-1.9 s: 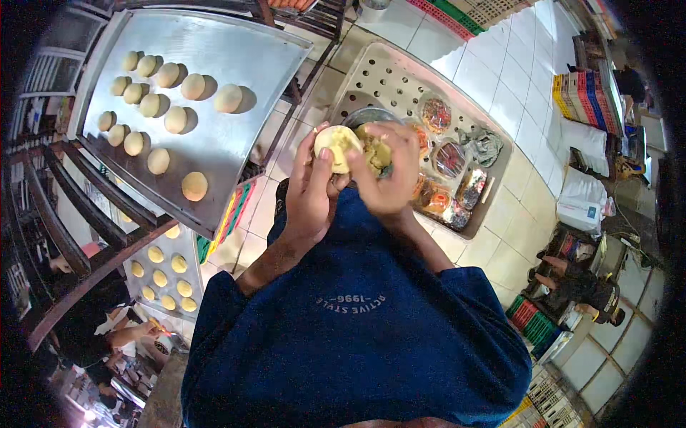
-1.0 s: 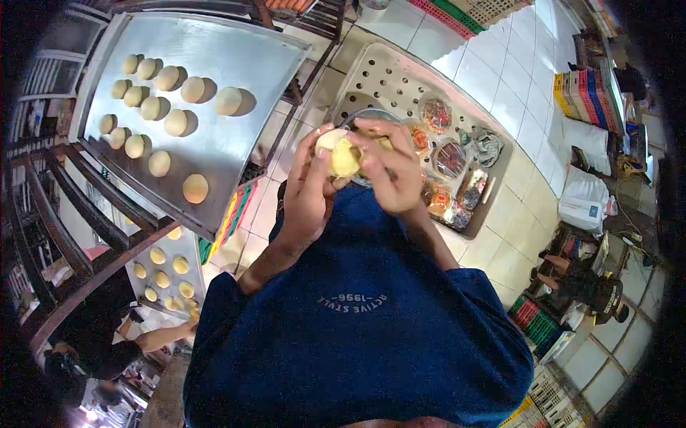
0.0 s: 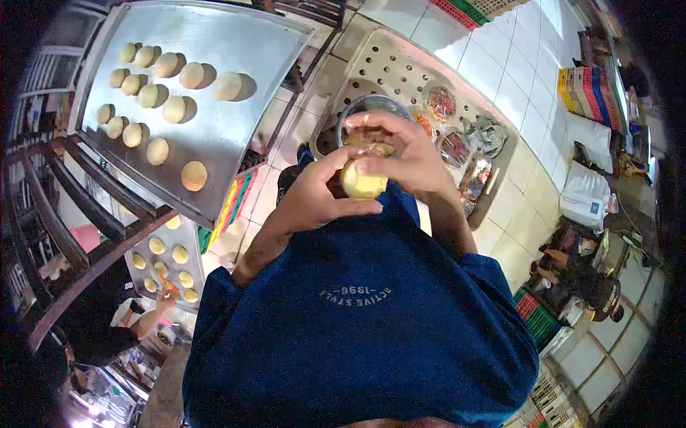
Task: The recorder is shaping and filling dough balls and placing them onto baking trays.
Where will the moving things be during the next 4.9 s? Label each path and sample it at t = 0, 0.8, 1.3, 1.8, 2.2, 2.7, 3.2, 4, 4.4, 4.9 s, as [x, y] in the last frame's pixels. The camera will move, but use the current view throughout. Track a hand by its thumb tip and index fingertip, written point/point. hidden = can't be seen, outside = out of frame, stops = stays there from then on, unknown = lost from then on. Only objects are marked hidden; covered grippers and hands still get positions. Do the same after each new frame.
round dough ball: [363, 178] [342, 160] [336, 142] [344, 130] [343, 148] [344, 143] [347, 164] [349, 164] [339, 147] [328, 146]
left hand: [378, 207]/[374, 154] [309, 133]/[349, 133] [314, 133]/[332, 115] [309, 129]/[330, 111] [320, 131]/[344, 126] [310, 129]/[340, 120] [319, 135]/[356, 139] [326, 141]/[354, 140] [310, 135]/[339, 122] [298, 134]/[327, 116]
right hand: [369, 150]/[360, 120] [378, 180]/[358, 134] [339, 183]/[345, 129] [379, 154]/[381, 117] [353, 178]/[344, 146] [381, 159]/[370, 124] [358, 187]/[346, 154] [390, 155]/[359, 129] [333, 197]/[332, 151] [364, 172]/[364, 126]

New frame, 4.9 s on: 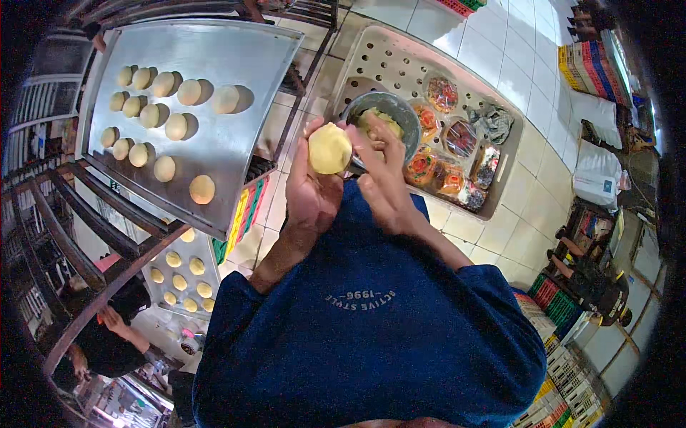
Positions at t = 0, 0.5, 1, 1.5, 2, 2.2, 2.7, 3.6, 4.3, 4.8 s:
round dough ball: [329, 149] [336, 160] [342, 161] [345, 159] [341, 155] [337, 151] [351, 158] [333, 142] [257, 145] [225, 143]
left hand: [298, 139]/[325, 119] [308, 140]/[335, 135] [317, 144]/[341, 137] [322, 140]/[347, 135] [316, 138]/[341, 131] [306, 137]/[335, 126] [306, 137]/[351, 131] [282, 138]/[329, 117] [231, 158]/[235, 145] [191, 142]/[205, 141]
right hand: [365, 172]/[362, 125] [360, 175]/[350, 141] [353, 178]/[343, 141] [349, 190]/[340, 148] [358, 180]/[351, 133] [381, 151]/[356, 122] [398, 116]/[350, 115] [348, 177]/[336, 141] [266, 158]/[257, 126] [326, 124]/[324, 111]

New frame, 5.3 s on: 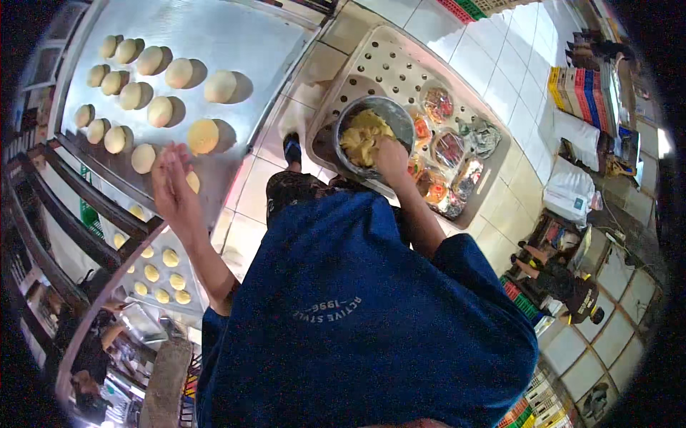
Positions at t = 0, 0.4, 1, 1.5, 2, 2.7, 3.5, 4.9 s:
round dough ball: [221, 87] [221, 87] [221, 87] [223, 92] [327, 150] [397, 180] [374, 159] [383, 180]
left hand: [172, 157]/[175, 147] [289, 192]/[289, 184] [235, 106]/[213, 94] [238, 102]/[209, 81] [295, 128]/[329, 126] [374, 164]/[400, 154] [393, 182]/[385, 135] [386, 185]/[386, 152]
right hand: [374, 146]/[379, 140] [372, 134]/[370, 123] [403, 137]/[406, 127] [389, 140]/[386, 131] [389, 158]/[389, 134] [427, 196]/[439, 177] [419, 180]/[428, 136] [405, 158]/[400, 137]

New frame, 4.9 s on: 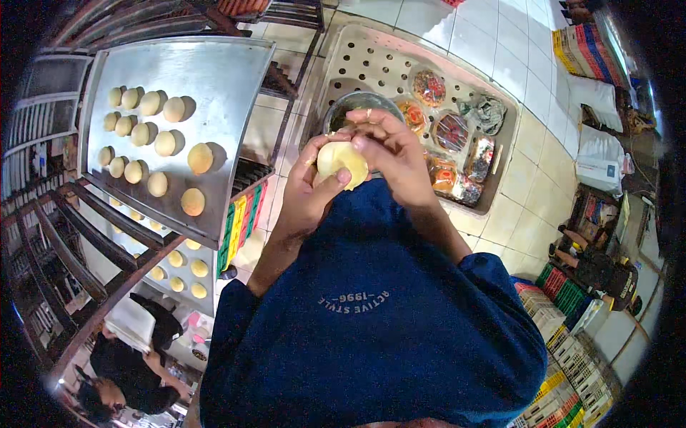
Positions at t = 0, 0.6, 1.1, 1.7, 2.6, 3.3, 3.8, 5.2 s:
round dough ball: [342, 165] [319, 151] [311, 150] [329, 156] [334, 149] [332, 152] [338, 153] [325, 147]
left hand: [345, 168]/[344, 138] [290, 142]/[311, 122] [277, 143]/[296, 115] [302, 133]/[332, 127] [312, 136]/[341, 127] [307, 140]/[333, 127] [304, 137]/[332, 127] [292, 142]/[322, 124]
right hand: [356, 137]/[351, 119] [328, 195]/[317, 154] [357, 164]/[353, 120] [362, 169]/[351, 131] [352, 180]/[341, 148] [349, 178]/[337, 140] [362, 164]/[356, 130] [335, 177]/[337, 127]

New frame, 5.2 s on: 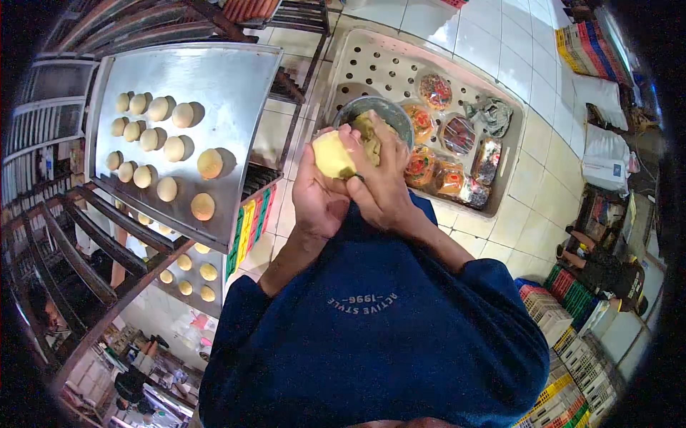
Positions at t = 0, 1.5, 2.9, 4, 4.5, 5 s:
round dough ball: [336, 154] [298, 142] [222, 94] stops
round dough ball: [167, 188] [167, 188] [167, 188] [167, 188] [181, 187] [309, 151]
left hand: [302, 148]/[332, 130] [257, 149]/[292, 117] [266, 173]/[273, 171] [211, 184]/[212, 180] [193, 178]/[169, 186] [281, 141]/[308, 128]
right hand: [345, 183]/[347, 134] [355, 154]/[346, 127] [385, 143]/[388, 136] [402, 126]/[398, 113] [385, 132]/[383, 126] [371, 152]/[369, 136]

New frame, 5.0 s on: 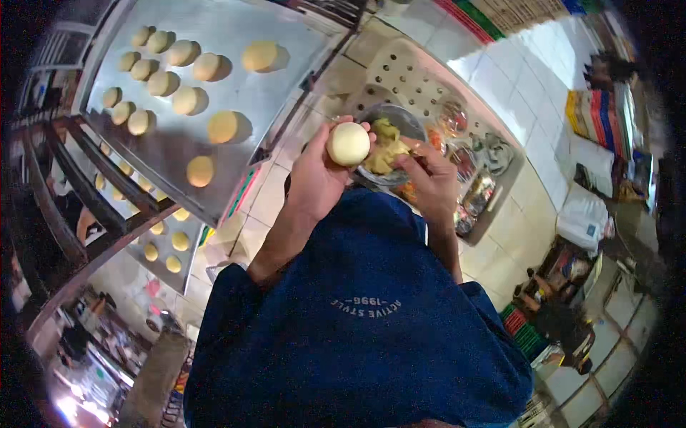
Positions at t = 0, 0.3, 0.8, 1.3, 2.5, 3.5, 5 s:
round dough ball: [348, 143] [406, 168] [426, 183] [434, 210] [430, 210] [419, 198] [406, 194]
left hand: [319, 123]/[351, 120] [388, 145]/[409, 142] [407, 160]/[419, 151] [433, 228]/[434, 182] [429, 247]/[437, 190] [402, 172]/[420, 174] [390, 164]/[406, 168]
right hand: [401, 161]/[402, 145] [426, 184]/[431, 170] [427, 215]/[448, 178] [439, 219]/[453, 170] [432, 201]/[434, 165] [421, 194]/[432, 167] [411, 175]/[423, 154]

